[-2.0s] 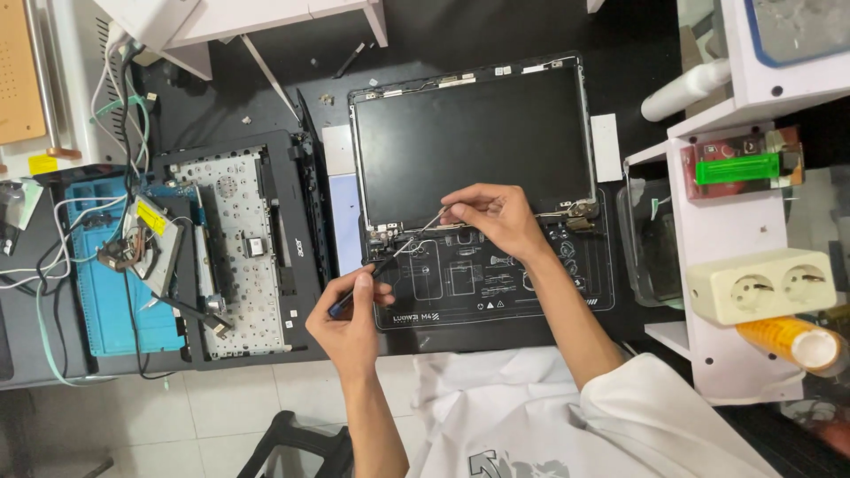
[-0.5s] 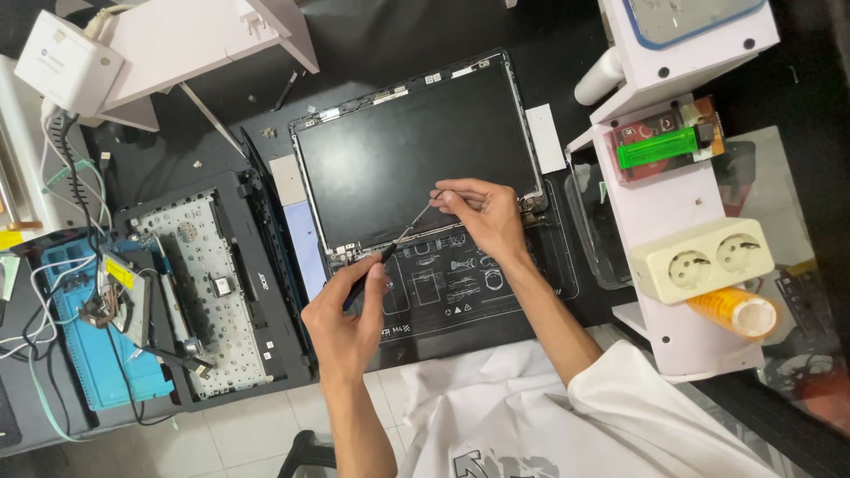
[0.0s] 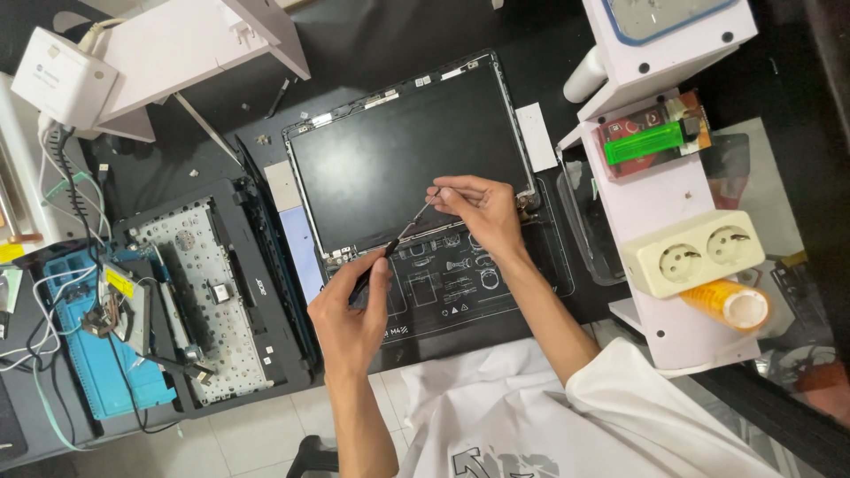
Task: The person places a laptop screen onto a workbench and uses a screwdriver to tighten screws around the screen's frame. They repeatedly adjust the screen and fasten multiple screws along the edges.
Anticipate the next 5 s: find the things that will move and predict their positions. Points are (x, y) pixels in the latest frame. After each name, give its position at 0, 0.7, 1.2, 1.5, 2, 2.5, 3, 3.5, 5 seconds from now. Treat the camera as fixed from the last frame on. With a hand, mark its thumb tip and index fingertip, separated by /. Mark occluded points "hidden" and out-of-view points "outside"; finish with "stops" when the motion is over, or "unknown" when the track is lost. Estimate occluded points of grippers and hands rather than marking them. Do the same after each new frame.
black-handled screwdriver: (396, 243) (402, 221) (455, 215) (488, 210) (505, 206) (514, 204) (517, 197) hidden (579, 156)
left hand: (381, 261)/(377, 248) (389, 245)/(385, 229) (437, 227)/(438, 214) (473, 219)/(471, 213) (495, 213)/(483, 214) (499, 217)/(490, 216) (495, 231)/(511, 218) (530, 224)/(538, 205) (528, 208)/(527, 198)
right hand: (445, 188)/(436, 178) (454, 178)/(456, 146) (530, 198)/(530, 186) (523, 222)/(528, 219) (516, 226)/(527, 214) (517, 242)/(505, 234) (522, 247)/(510, 242) (522, 248)/(516, 240) (520, 256)/(517, 243)

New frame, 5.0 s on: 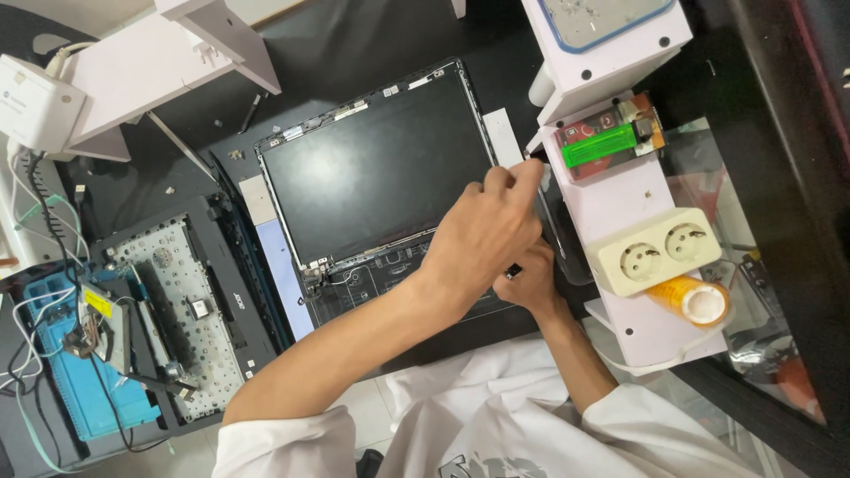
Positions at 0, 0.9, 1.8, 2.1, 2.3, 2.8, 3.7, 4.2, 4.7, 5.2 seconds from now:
black-handled screwdriver: (537, 159) (392, 201) (283, 218) (267, 221) (320, 182) (338, 177) (367, 195) (364, 194) (337, 177) (333, 172)
laptop screen assembly: (377, 167) (377, 167) (376, 178) (371, 190) (384, 191) (372, 188) stops
left hand: (491, 212)/(490, 202) (365, 204)/(350, 211) (280, 250)/(272, 237) (267, 252)/(264, 237) (314, 218)/(317, 211) (333, 211)/(334, 208) (343, 220)/(349, 218) (337, 220)/(338, 207) (299, 192)/(295, 185) (291, 181)/(290, 180)
right hand: (495, 258)/(491, 245) (502, 248)/(495, 225) (487, 191)/(489, 166) (477, 189)/(479, 164) (409, 196)/(406, 159) (382, 197)/(369, 159) (374, 190)/(373, 174) (378, 192)/(376, 179) (375, 178)/(369, 158) (375, 175)/(368, 155)

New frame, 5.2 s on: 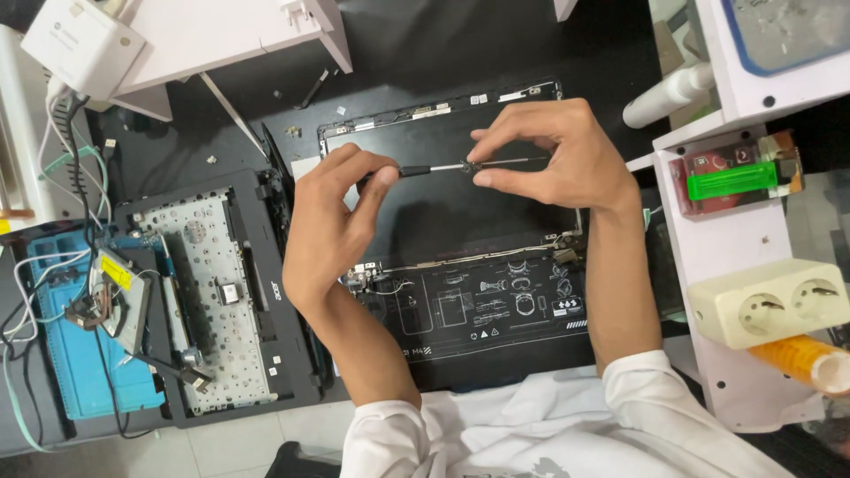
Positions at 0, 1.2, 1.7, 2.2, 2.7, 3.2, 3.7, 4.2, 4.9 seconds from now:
black-handled screwdriver: (441, 167) (446, 181) (327, 203) (246, 253) (249, 249) (235, 240) (257, 240) (313, 247) (337, 250)
left hand: (395, 170)/(390, 169) (399, 187)/(394, 188) (298, 226)/(305, 230) (311, 278)/(248, 272) (297, 282)/(246, 273) (285, 285)/(238, 270) (296, 283)/(250, 267) (325, 280)/(328, 276) (336, 276)/(339, 262)
right hand: (483, 178)/(482, 155) (499, 174)/(504, 159) (415, 180)/(402, 138) (346, 276)/(325, 248) (350, 281)/(332, 254) (326, 290)/(306, 258) (342, 270)/(322, 240) (463, 233)/(455, 208) (444, 271)/(441, 230)

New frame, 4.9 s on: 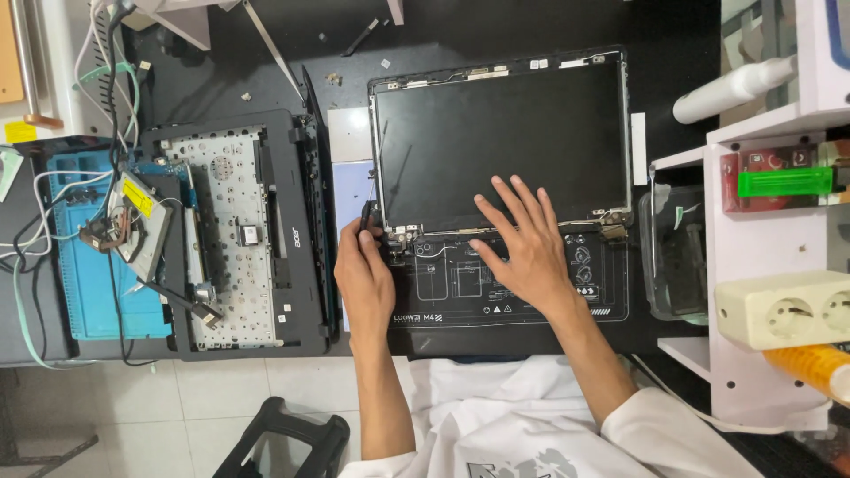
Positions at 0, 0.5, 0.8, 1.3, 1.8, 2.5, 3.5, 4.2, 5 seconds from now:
black-handled screwdriver: (368, 206) (365, 198) (351, 182) (360, 182) (362, 182) (351, 176) stops
left hand: (365, 233)/(367, 219) (368, 227)/(367, 212) (364, 219)/(357, 208) (372, 212)/(360, 223) (366, 214)/(358, 227) (362, 215)/(351, 218) (386, 274)/(389, 264) (386, 272)/(390, 265) (424, 277)/(420, 265)
right hand: (474, 242)/(477, 199) (473, 244)/(476, 205) (475, 241)/(479, 210) (493, 234)/(488, 222) (482, 245)/(477, 231) (480, 249)/(477, 234) (429, 270)/(421, 255) (432, 270)/(416, 257) (451, 276)/(437, 262)

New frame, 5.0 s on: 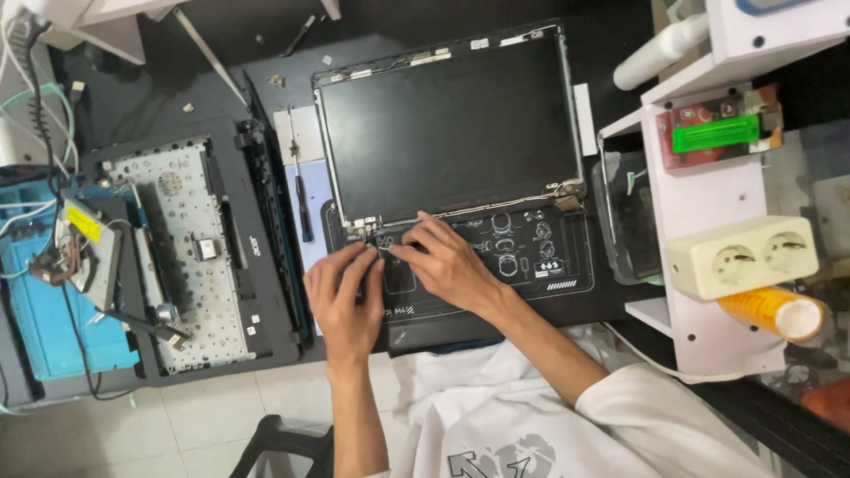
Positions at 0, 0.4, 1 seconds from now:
left hand: (378, 261)/(371, 249) (519, 224)/(522, 191) (544, 224)/(558, 207)
right hand: (410, 259)/(393, 247) (566, 216)/(592, 182) (571, 223)/(576, 216)

